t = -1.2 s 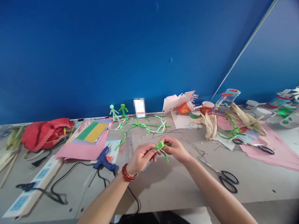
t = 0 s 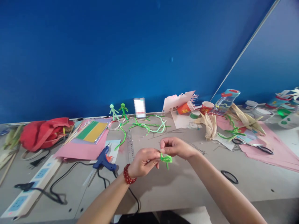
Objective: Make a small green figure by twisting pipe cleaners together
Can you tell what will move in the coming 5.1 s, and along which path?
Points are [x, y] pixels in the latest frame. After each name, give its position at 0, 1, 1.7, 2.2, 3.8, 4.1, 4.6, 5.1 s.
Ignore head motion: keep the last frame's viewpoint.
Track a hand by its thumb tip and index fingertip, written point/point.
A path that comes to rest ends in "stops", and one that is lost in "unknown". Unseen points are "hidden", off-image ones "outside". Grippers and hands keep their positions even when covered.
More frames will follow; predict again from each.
green pipe cleaner figure: [164, 158] [149, 143] [149, 141] [149, 141] [154, 148] [151, 144] [154, 153] [155, 149]
left hand: [160, 159]/[164, 166] [149, 140]/[151, 145] [150, 140]/[148, 138] [148, 140]/[148, 138] [154, 147]/[151, 152] [151, 142]/[150, 145] [153, 152]/[152, 155] [153, 148]/[152, 150]
right hand: [160, 152]/[165, 152] [155, 146]/[155, 150] [157, 150]/[153, 145] [152, 149]/[151, 145] [159, 149]/[154, 149] [159, 148]/[158, 152] [157, 149]/[157, 153] [158, 141]/[147, 140]

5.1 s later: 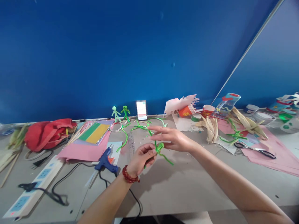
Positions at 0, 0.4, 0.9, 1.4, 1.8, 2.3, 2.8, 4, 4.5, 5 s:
green pipe cleaner figure: [157, 151] [153, 142] [156, 145] [157, 146] [157, 145] [156, 146] [156, 146] [155, 145] [157, 146] [157, 147]
left hand: [156, 150]/[154, 152] [152, 145]/[152, 145] [156, 147]/[153, 147] [152, 144]/[154, 144] [148, 142]/[149, 139] [154, 145]/[153, 144] [154, 145]/[153, 148] [155, 144]/[152, 144] [156, 147]/[156, 152] [156, 147]/[156, 152]
right hand: [160, 143]/[150, 141] [155, 147]/[155, 144] [159, 148]/[158, 147] [158, 146]/[161, 147] [157, 145]/[161, 147] [157, 147]/[160, 146] [155, 147]/[158, 148] [157, 147]/[157, 145] [157, 146]/[161, 149] [156, 146]/[161, 149]

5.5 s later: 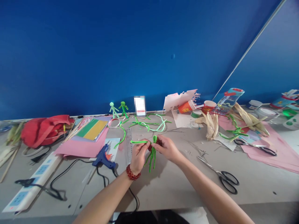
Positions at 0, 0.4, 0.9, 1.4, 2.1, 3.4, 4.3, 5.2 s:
left hand: [150, 142]/[150, 151] [149, 143]/[149, 151] [155, 144]/[152, 146] [151, 141]/[151, 142] stops
right hand: [152, 144]/[158, 147] [152, 144]/[158, 147] [156, 148]/[157, 145] [156, 146]/[155, 147] [158, 143]/[160, 147] [153, 142]/[156, 146] [159, 139]/[159, 143] [161, 141]/[159, 142]

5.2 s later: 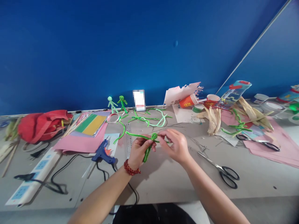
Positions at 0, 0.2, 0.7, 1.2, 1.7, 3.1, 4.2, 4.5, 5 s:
green pipe cleaner figure: [153, 139] [155, 141] [155, 141] [154, 143] [156, 152] [153, 143] [151, 142] stops
left hand: [153, 141]/[152, 139] [154, 142]/[153, 140] [154, 143]/[153, 141] [154, 143]/[154, 144] [154, 151]/[156, 155] [154, 144]/[153, 145] [147, 142]/[148, 140] [149, 144]/[149, 142] [150, 144]/[149, 141]
right hand: [161, 137]/[159, 138] [162, 138]/[157, 135] [162, 138]/[159, 141] [161, 137]/[158, 138] [159, 150]/[158, 150] [158, 143]/[158, 144] [154, 144]/[157, 143] [153, 145]/[157, 146] [154, 146]/[157, 147]

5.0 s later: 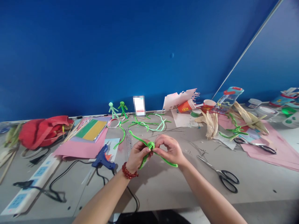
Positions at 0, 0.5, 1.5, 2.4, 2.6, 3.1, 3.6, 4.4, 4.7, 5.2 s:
right hand: [154, 149]/[157, 151] [157, 149]/[155, 143] [152, 149]/[153, 140] [155, 147]/[159, 144] [154, 145]/[154, 146] [156, 146]/[155, 150] [154, 148]/[153, 149] [155, 148]/[154, 152] [155, 148]/[153, 151] [155, 144]/[153, 144]

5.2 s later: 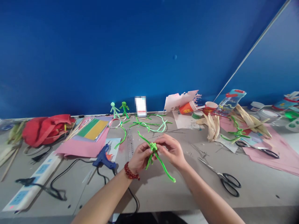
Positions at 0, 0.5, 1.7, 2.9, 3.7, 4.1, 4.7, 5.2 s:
green pipe cleaner figure: [153, 149] [153, 149] [149, 140] [149, 140] [150, 140] [150, 140] [150, 141] [149, 142]
left hand: [153, 150]/[154, 149] [153, 150]/[152, 146] [150, 141]/[148, 141] stops

